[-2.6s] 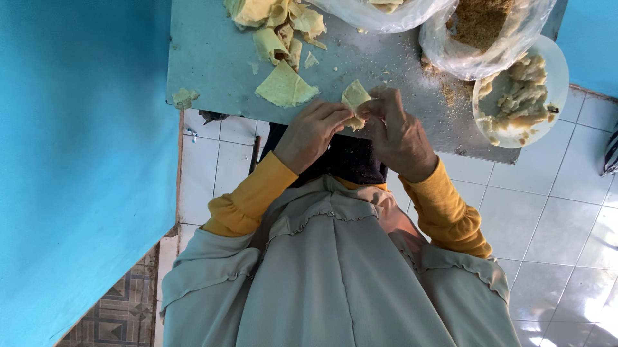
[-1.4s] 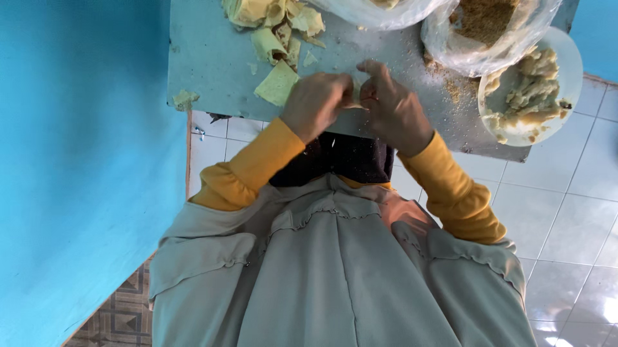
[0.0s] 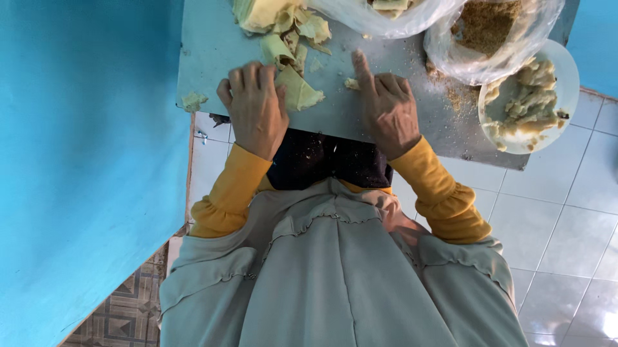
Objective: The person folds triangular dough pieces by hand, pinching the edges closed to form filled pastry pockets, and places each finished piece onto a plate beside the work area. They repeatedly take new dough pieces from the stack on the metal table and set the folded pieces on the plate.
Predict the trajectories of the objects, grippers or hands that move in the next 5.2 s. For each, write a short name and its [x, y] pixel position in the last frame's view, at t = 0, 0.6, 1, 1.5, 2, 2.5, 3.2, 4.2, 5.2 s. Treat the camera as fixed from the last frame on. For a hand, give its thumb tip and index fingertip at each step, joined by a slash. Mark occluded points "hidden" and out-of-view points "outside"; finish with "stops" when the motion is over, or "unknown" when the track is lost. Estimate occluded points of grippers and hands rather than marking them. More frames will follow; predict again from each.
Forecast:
thin stack of triangular dough sheets: [297, 92] [304, 85] [339, 81] [348, 82] [357, 89] [339, 100] [289, 76] stops
single triangular dough wrapper: hidden hidden hidden hidden hidden [360, 100] [388, 70] [355, 110] [355, 110]
left hand: [283, 88]/[275, 71] [295, 82]/[291, 77] [343, 103]/[336, 74] [353, 107]/[346, 79] [352, 111]/[349, 92] [339, 108]/[338, 95] [289, 95]/[268, 65] [337, 137]/[341, 121] [341, 131]/[339, 123]
right hand: [371, 87]/[369, 48] [396, 60]/[393, 21] [354, 100]/[365, 59] [358, 108]/[372, 68] [368, 105]/[378, 74] [370, 105]/[379, 73] [383, 91]/[391, 69] [519, 119]/[517, 96] [376, 105]/[361, 81]

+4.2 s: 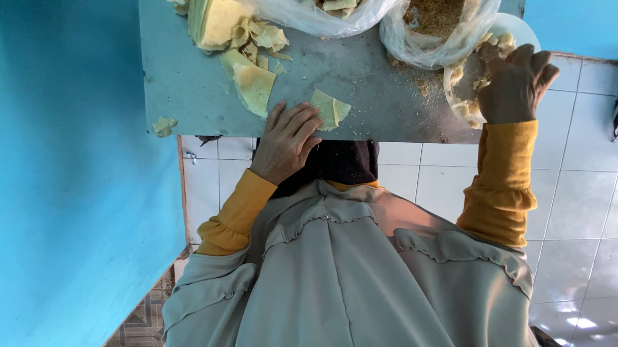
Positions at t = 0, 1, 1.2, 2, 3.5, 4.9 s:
left hand: [318, 139]/[318, 122] [320, 132]/[317, 124] [317, 126]/[307, 116] [319, 120]/[309, 118] [314, 126]/[315, 116] [326, 118]/[327, 113]
right hand: [494, 94]/[489, 72] [350, 102]/[331, 81] [357, 111]/[343, 81] [424, 10]/outside [353, 105]/[354, 87] [336, 128]/[332, 96]

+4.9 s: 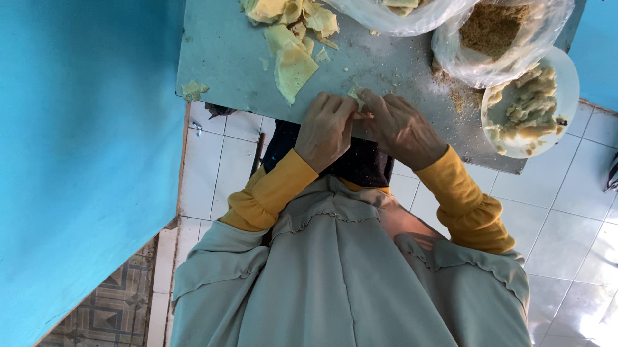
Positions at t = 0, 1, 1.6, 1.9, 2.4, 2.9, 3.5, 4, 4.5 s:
thin stack of triangular dough sheets: [294, 72] [294, 72] [294, 72] [294, 72] [294, 72] [297, 69] [286, 48] hidden hidden
left hand: [351, 115]/[353, 110] [350, 108]/[350, 105] [339, 113]/[343, 104] [341, 120]/[345, 106] [352, 111]/[350, 72] [289, 76]/[278, 57] [287, 49]/[283, 31] outside outside
right hand: [360, 127]/[364, 95] [367, 105]/[367, 65] [370, 101]/[369, 69] [368, 106]/[365, 77] [363, 113]/[364, 76] [375, 54]/[370, 22] [385, 71]/[390, 38] outside outside

